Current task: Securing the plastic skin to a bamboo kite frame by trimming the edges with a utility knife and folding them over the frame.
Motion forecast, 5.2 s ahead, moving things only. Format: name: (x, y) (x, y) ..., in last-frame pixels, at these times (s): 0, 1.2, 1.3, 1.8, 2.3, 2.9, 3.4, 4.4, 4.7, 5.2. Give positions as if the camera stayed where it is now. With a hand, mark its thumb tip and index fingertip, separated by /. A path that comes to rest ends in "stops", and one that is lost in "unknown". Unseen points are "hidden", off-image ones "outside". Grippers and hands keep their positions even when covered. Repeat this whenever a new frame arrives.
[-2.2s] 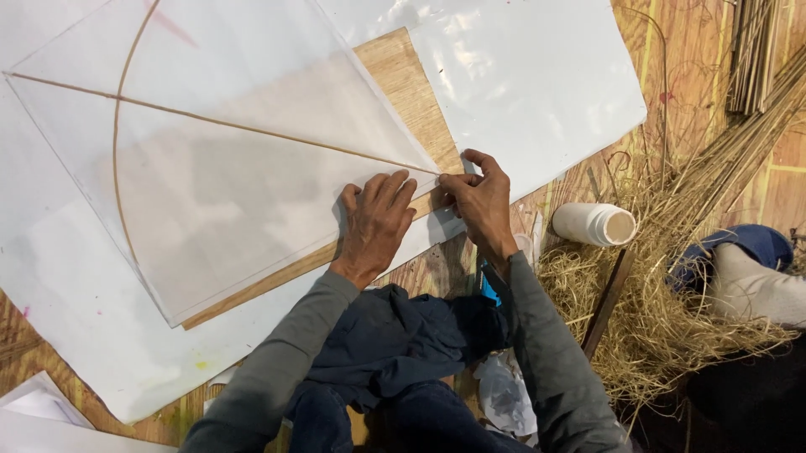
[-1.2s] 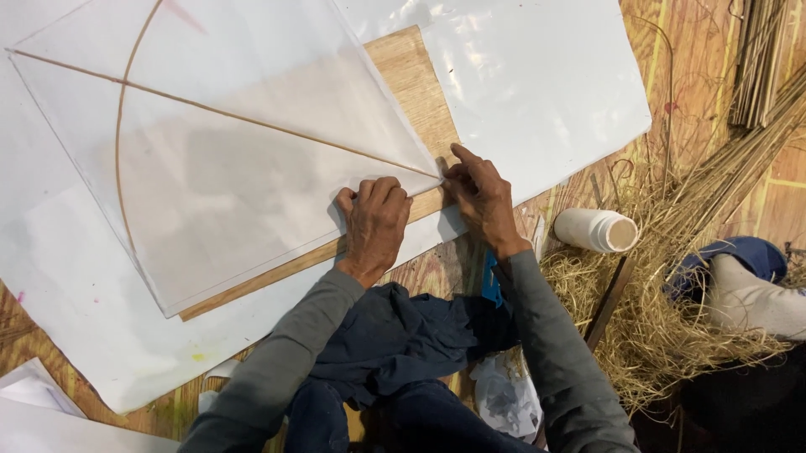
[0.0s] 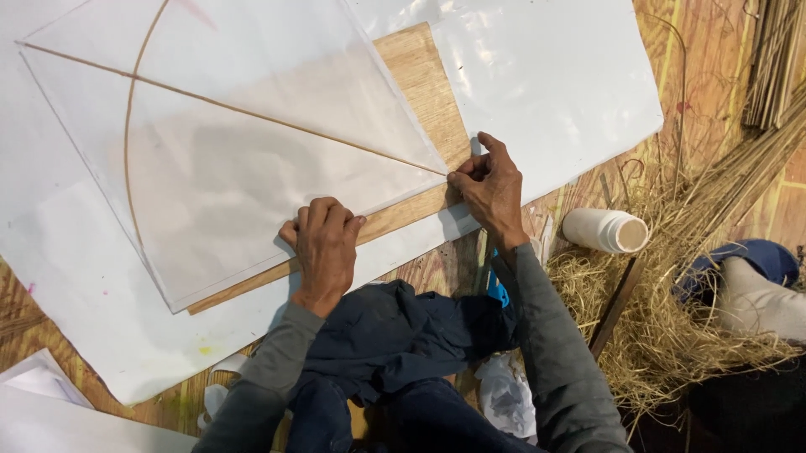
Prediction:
translucent plastic kite with bamboo frame: (230, 120) (231, 116) (233, 115) (228, 118) (231, 117) (251, 103) (248, 104) (247, 108) stops
left hand: (365, 213)/(352, 222) (339, 230)/(330, 231) (323, 236)/(315, 235) (306, 233)/(295, 244) (304, 232)/(295, 244) (341, 214)/(331, 228) (299, 246)/(289, 249) (265, 255)/(257, 263) (269, 256)/(259, 267) (265, 269)/(248, 271)
right hand: (453, 179)/(480, 137) (438, 172)/(496, 140) (439, 173)/(496, 140) (440, 171)/(491, 145) (357, 207)/(389, 170) (368, 195)/(409, 155) (366, 193)/(403, 153) (365, 195)/(403, 157) (313, 225)/(356, 171) (386, 180)/(434, 143)

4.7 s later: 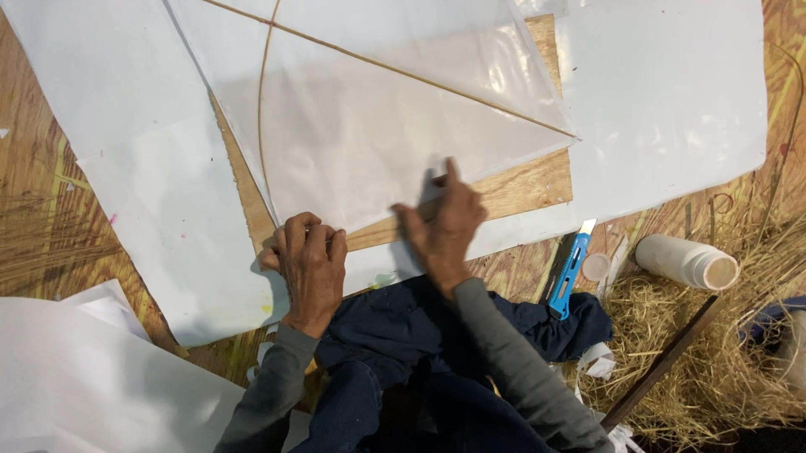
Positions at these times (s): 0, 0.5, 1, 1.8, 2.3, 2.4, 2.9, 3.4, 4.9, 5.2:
left hand: (347, 226)/(335, 235) (343, 238)/(325, 237) (317, 244)/(309, 242) (300, 254)/(297, 246) (300, 247)/(297, 245) (296, 244)/(292, 248) (306, 243)/(297, 243) (300, 242)/(296, 243) (372, 277)/(339, 230) (371, 275)/(334, 230)
right hand: (388, 205)/(447, 159) (470, 174)/(533, 147) (357, 227)/(371, 184) (351, 223)/(330, 198) (358, 222)/(345, 192) (357, 220)/(346, 190) (360, 221)/(360, 183) (308, 237)/(315, 192) (379, 199)/(421, 164) (391, 198)/(438, 161)

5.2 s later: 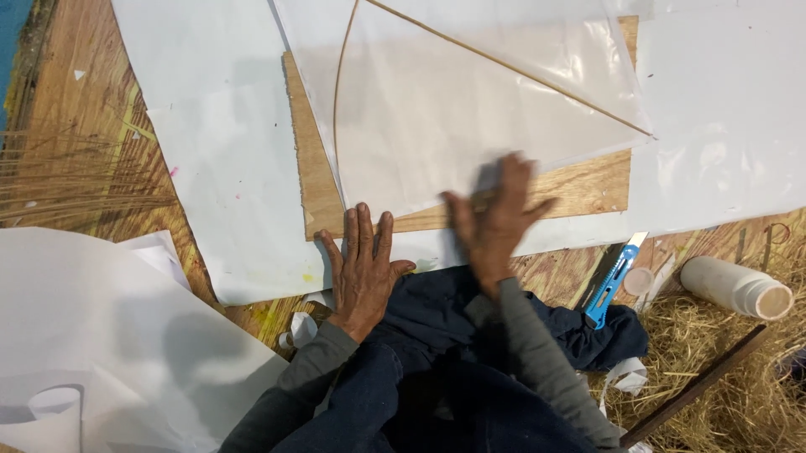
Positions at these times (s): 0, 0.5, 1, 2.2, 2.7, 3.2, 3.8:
translucent plastic kite with bamboo frame: (441, 53) (432, 69) (403, 72) (429, 73) (428, 71) (450, 72) (460, 78)
left hand: (416, 263)/(388, 213) (395, 256)/(361, 208) (391, 269)/(366, 216) (370, 274)/(339, 216) (424, 266)/(419, 223) (475, 225)/(481, 198) (484, 213)/(483, 219)
right hand: (446, 188)/(502, 156) (510, 205)/(533, 178) (458, 246)/(468, 205) (560, 231)/(596, 193) (590, 222)/(633, 192) (603, 211)/(636, 177) (498, 215)/(494, 187)

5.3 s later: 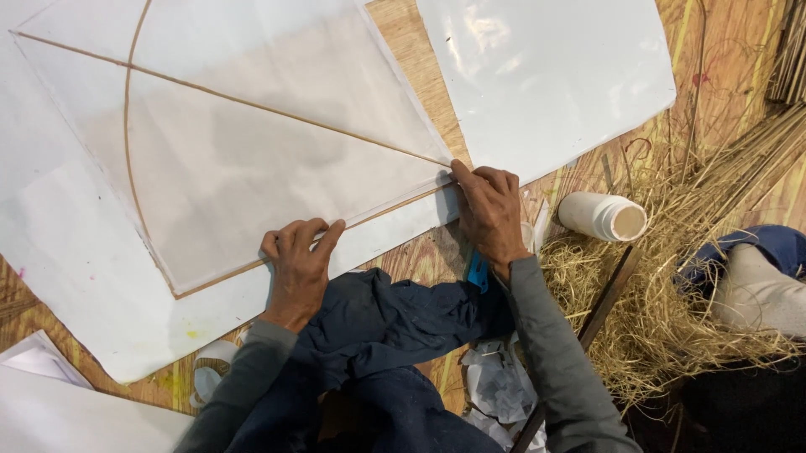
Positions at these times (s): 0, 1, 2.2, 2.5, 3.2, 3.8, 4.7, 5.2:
left hand: (330, 240)/(343, 223) (320, 245)/(336, 224) (374, 244)/(381, 211) stops
right hand: (459, 185)/(451, 159) (581, 242)/(619, 226) (592, 223)/(620, 230) (477, 206)/(470, 186) (453, 209)/(441, 190) (410, 231)/(404, 207) (459, 196)/(459, 185) (384, 240)/(384, 209)

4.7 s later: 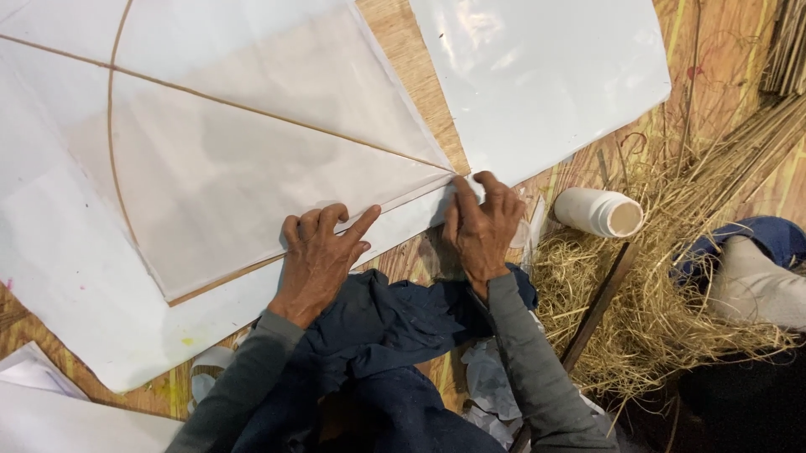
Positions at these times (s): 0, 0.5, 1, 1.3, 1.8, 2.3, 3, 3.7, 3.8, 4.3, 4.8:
left hand: (369, 241)/(376, 207) (373, 240)/(378, 203) (369, 239)/(374, 200) (369, 241)/(373, 202) (366, 241)/(373, 202) (355, 235)/(362, 201) (315, 250)/(312, 235) (300, 251)/(296, 242) stops
right hand: (453, 191)/(453, 179) (379, 236)/(379, 204) (392, 226)/(396, 197) (402, 227)/(402, 196) (453, 194)/(458, 166) (394, 231)/(391, 201) (601, 233)/(635, 231) (592, 238)/(630, 204) (595, 243)/(633, 211) (399, 255)/(399, 218) (351, 254)/(339, 224)

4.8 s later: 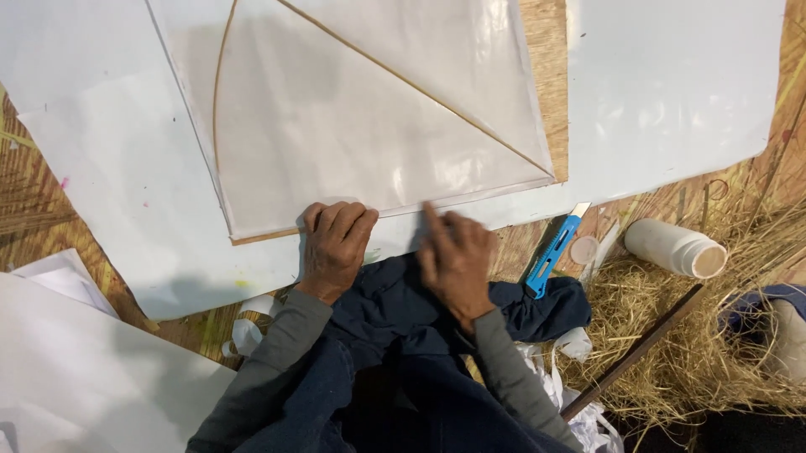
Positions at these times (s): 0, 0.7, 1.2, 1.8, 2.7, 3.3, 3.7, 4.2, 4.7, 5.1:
right hand: (425, 236)/(423, 204) (459, 224)/(463, 192) (408, 239)/(412, 209) (507, 208)/(514, 185) (540, 204)/(541, 188) (479, 218)/(486, 198) (481, 218)/(490, 197) (500, 203)/(506, 189) (412, 239)/(418, 212) (454, 229)/(462, 195)

